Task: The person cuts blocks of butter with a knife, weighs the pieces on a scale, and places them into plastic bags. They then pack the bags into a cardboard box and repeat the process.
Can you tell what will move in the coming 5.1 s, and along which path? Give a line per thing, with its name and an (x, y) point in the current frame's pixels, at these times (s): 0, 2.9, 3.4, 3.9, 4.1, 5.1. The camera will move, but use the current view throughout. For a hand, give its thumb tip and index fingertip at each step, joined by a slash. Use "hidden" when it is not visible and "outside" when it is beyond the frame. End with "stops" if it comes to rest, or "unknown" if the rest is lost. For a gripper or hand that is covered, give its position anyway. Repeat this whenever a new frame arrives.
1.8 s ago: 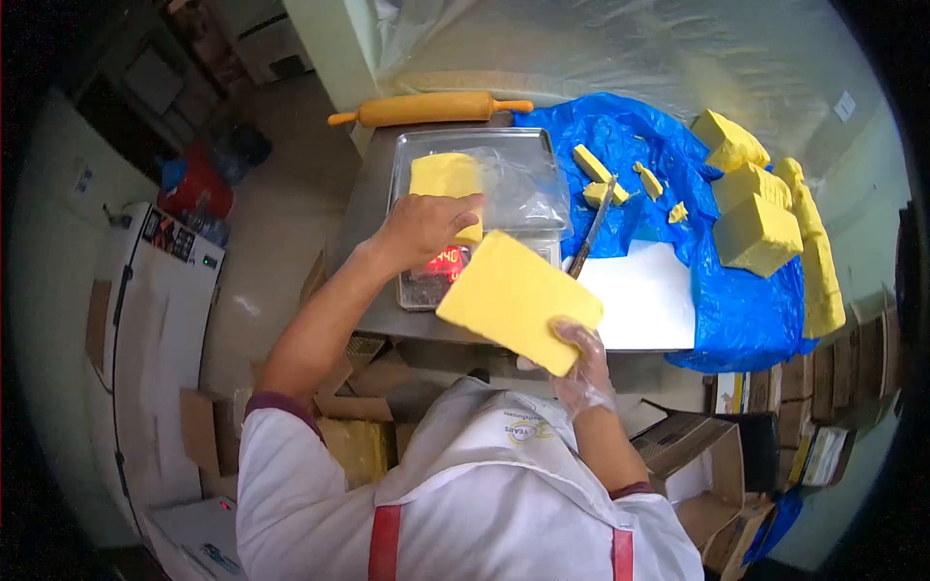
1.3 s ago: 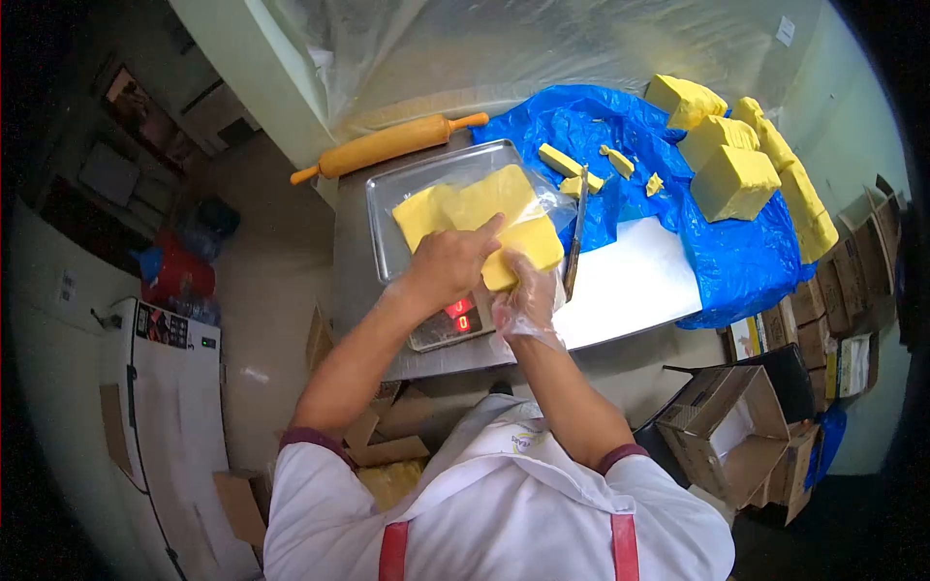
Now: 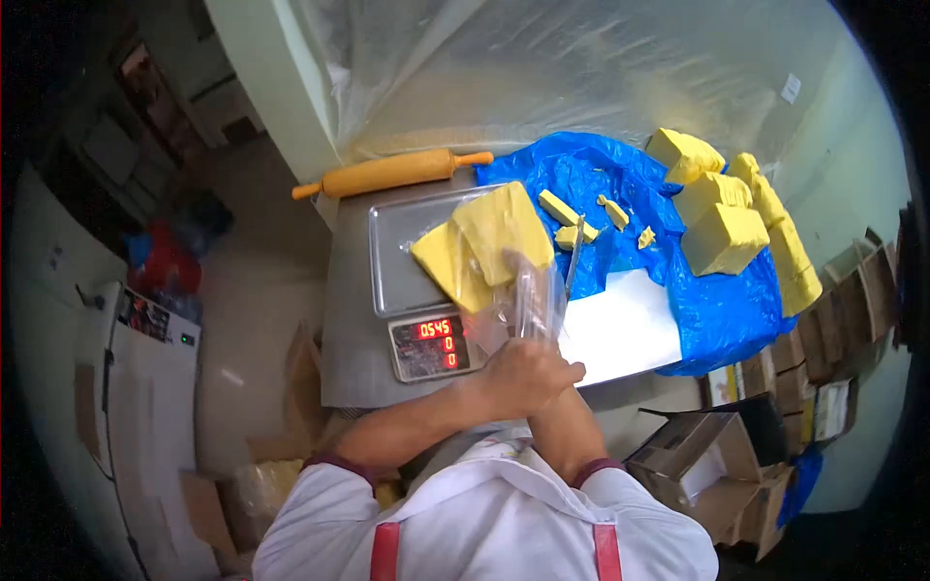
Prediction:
rectangular butter slab: (503, 232) hidden hidden hidden (555, 220) (560, 217)
butter slab with rounded corners: (452, 264) (485, 266) (486, 266) (496, 271) (497, 273) (487, 278)
clear plastic bag: (498, 273) (541, 289) (540, 285) (544, 285) (545, 281) (532, 276)
left hand: (560, 380)/(564, 376) (639, 325)/(631, 319) (639, 326)/(634, 323) (508, 209)/(508, 192) (499, 222)/(500, 207) (500, 226)/(505, 206)

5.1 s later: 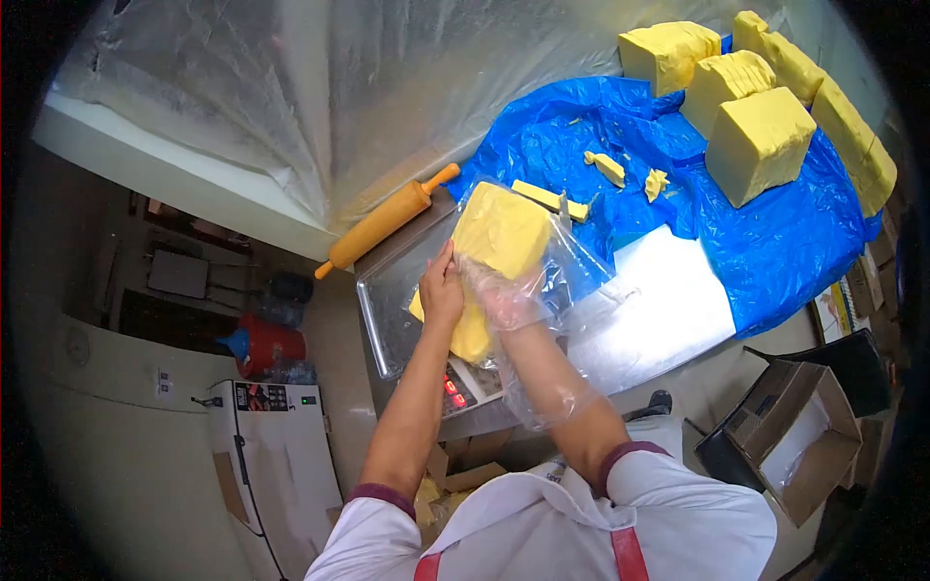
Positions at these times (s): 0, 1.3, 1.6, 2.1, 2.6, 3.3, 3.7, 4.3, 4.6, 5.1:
rectangular butter slab: (503, 231) (468, 251) (461, 263) stops
butter slab with rounded corners: (458, 320) (410, 331) stops
clear plastic bag: (516, 293) (468, 321) (465, 323) (469, 337) stops
long butter strip: (548, 199) (548, 199) (548, 199) (548, 199) (559, 208) (585, 183) (584, 175) (618, 108) (670, 108) (755, 184)
knife with wooden handle: (565, 225) (565, 225) (565, 225) (565, 225) (565, 225) (605, 288) (607, 303) (601, 308) (601, 302) (593, 260)
small butter cube: hidden (545, 230) (545, 230) (545, 230) (545, 230) (545, 230) (545, 230) (545, 230) (572, 237) (562, 198)
left hand: (450, 264)/(449, 240) (426, 290)/(431, 269) (428, 291)/(434, 270) (330, 323)/(332, 303) (412, 491)/(415, 483) (597, 350)/(582, 345) (610, 379)/(603, 372) (620, 409)/(621, 408) (618, 393)/(614, 391) (612, 312)/(595, 314)
right hand: (510, 233)/(496, 215) (445, 286)/(453, 259) (509, 324)/(480, 306) (738, 463)/(732, 354) (518, 196)/(521, 182) (571, 174)/(561, 165) (563, 138)/(558, 136) (634, 67)/(629, 71) (712, 103)/(699, 97) (798, 213)/(781, 204)

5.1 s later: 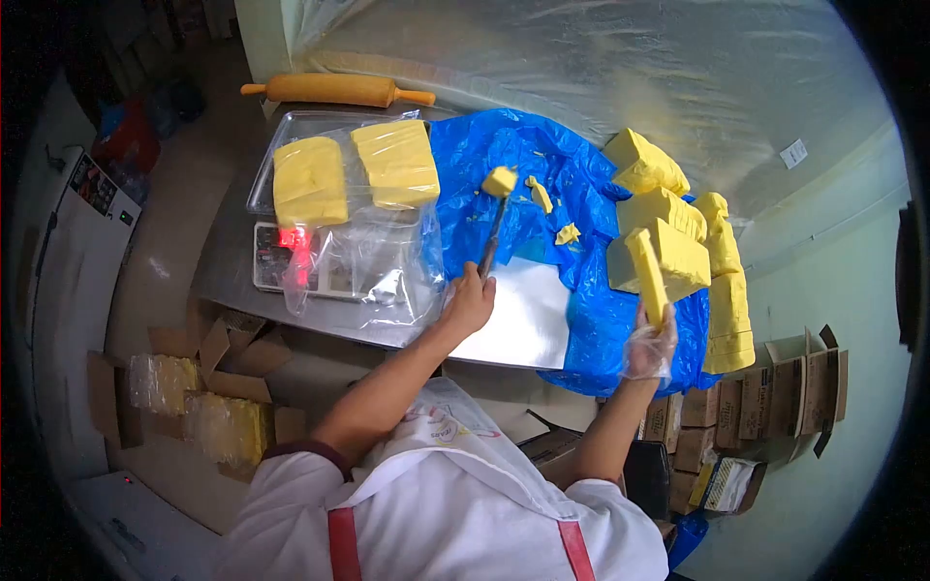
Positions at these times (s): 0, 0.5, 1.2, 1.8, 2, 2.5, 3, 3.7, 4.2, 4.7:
clear plastic bag: (356, 221) (356, 221) (356, 221) (353, 220) (353, 214) (357, 215) (354, 210) (341, 196) (363, 215) (361, 206)
long butter strip: (648, 276) (513, 366) (371, 280) (355, 237) (354, 213) (360, 202) (354, 187) (348, 177) (337, 161) (338, 154)
knife with wooden handle: (493, 240) (488, 266) stops
small butter cube: (500, 182) (503, 213) stops
left hand: (492, 282)/(475, 276) (371, 373)/(362, 350) (319, 314)/(280, 276) (342, 292)/(341, 289) (346, 292)/(343, 284) (365, 290)/(364, 271) (365, 287)/(367, 280) (308, 324)/(324, 321) (331, 118)/(349, 119) (330, 118)/(350, 119)
right hand: (673, 308)/(661, 297) (532, 404)/(528, 379) (374, 318)/(394, 296) (358, 256)/(367, 244) (347, 252)/(369, 241) (350, 268)/(372, 247) (372, 227)/(381, 219) (365, 201)/(389, 194) (350, 191)/(363, 180) (347, 179)/(359, 174)

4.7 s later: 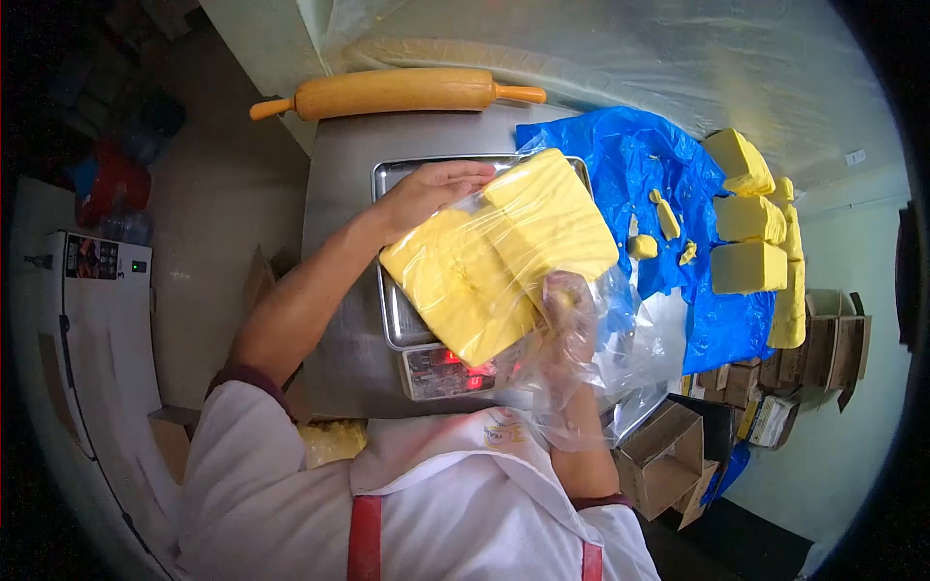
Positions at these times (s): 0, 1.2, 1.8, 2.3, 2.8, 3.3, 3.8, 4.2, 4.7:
clear plastic bag: (526, 288) (533, 296) (537, 301) stops
long butter strip: (517, 257) (539, 280) (525, 262) stops
small tapered butter piece: (666, 216) (666, 216) (666, 216) (666, 216) (666, 216) (666, 216) (669, 216) (700, 221) (679, 228)
left hand: (474, 186)/(492, 174) (569, 238)/(580, 194) unknown
right hand: (543, 294)/(551, 281) (564, 340)/(559, 309) (585, 456)/(599, 418) (697, 242)/(702, 228) (646, 260)/(644, 238) (702, 222)/(703, 209) (673, 220)/(674, 216) (712, 219)/(704, 212) (688, 229)/(684, 217)

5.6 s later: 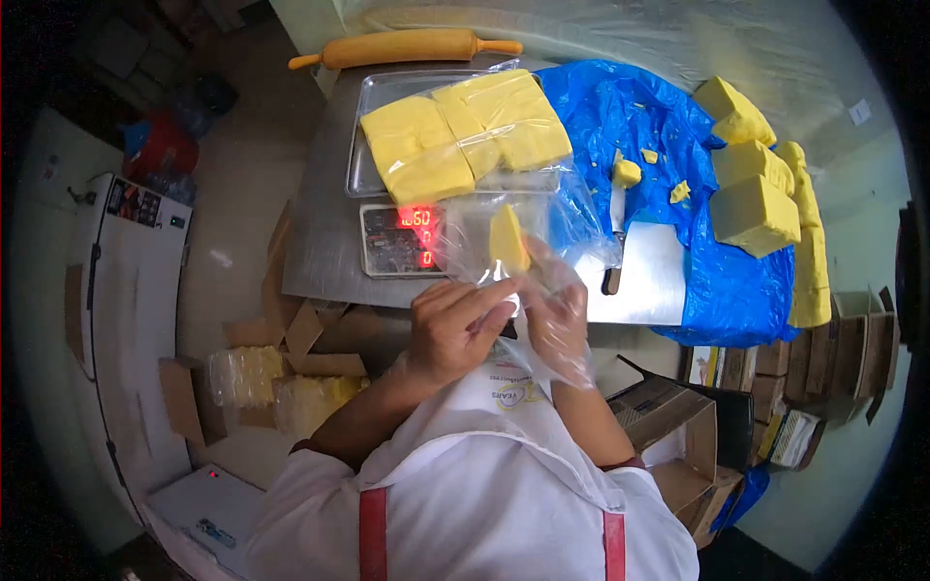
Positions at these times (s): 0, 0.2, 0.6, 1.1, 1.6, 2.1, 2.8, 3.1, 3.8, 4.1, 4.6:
clear plastic bag: (487, 182) (474, 181) (468, 177) (501, 205) (497, 207) (497, 207) (494, 206) (494, 206) (489, 201) stops
small tapered butter piece: (507, 238) (493, 187) (479, 173) (476, 165) (498, 183) (491, 172) (496, 188) (492, 185) (503, 164) (514, 182) (480, 162)
left hand: (509, 308)/(513, 281) (507, 319)/(515, 294) (506, 340)/(525, 318) (473, 88)/(459, 62) (484, 100)/(471, 70) stops
right hand: (514, 278)/(524, 246) (488, 224)/(508, 199) (474, 202)/(501, 178) (453, 195)/(500, 176) (509, 195)/(520, 187) (491, 188)/(496, 181) (516, 210)/(527, 207) (519, 195)/(538, 194) (513, 183)/(532, 182) (519, 189)/(538, 190) (476, 190)/(501, 175)

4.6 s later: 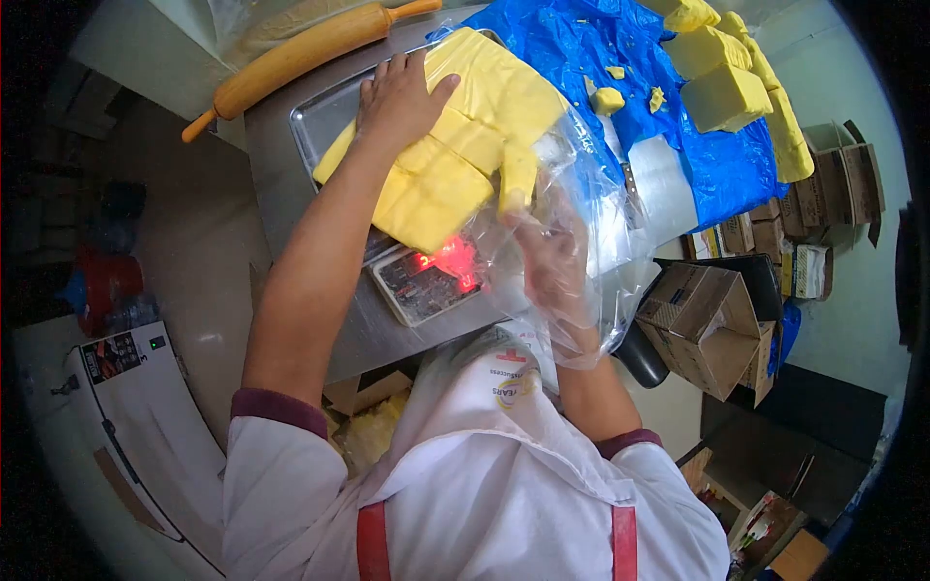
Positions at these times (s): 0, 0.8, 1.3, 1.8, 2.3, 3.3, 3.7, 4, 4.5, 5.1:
small tapered butter piece: (517, 176) (511, 167) (527, 164) (570, 173) hidden hidden hidden hidden hidden hidden
left hand: (452, 80)/(417, 50) (452, 79)/(414, 52) (450, 81)/(417, 52) (481, 81)/(431, 31) (776, 232)/(771, 224) (739, 207)/(734, 206) (692, 202)/(688, 204) stops
right hand: (521, 208)/(531, 174) (519, 203)/(528, 192) (504, 197)/(511, 193) (748, 289)/(743, 255) (806, 181)/(797, 170) (799, 88)/(809, 65) (738, 66)/(718, 20) (727, 65)/(709, 17) (722, 55)/(701, 9) (701, 37)/(693, 16)

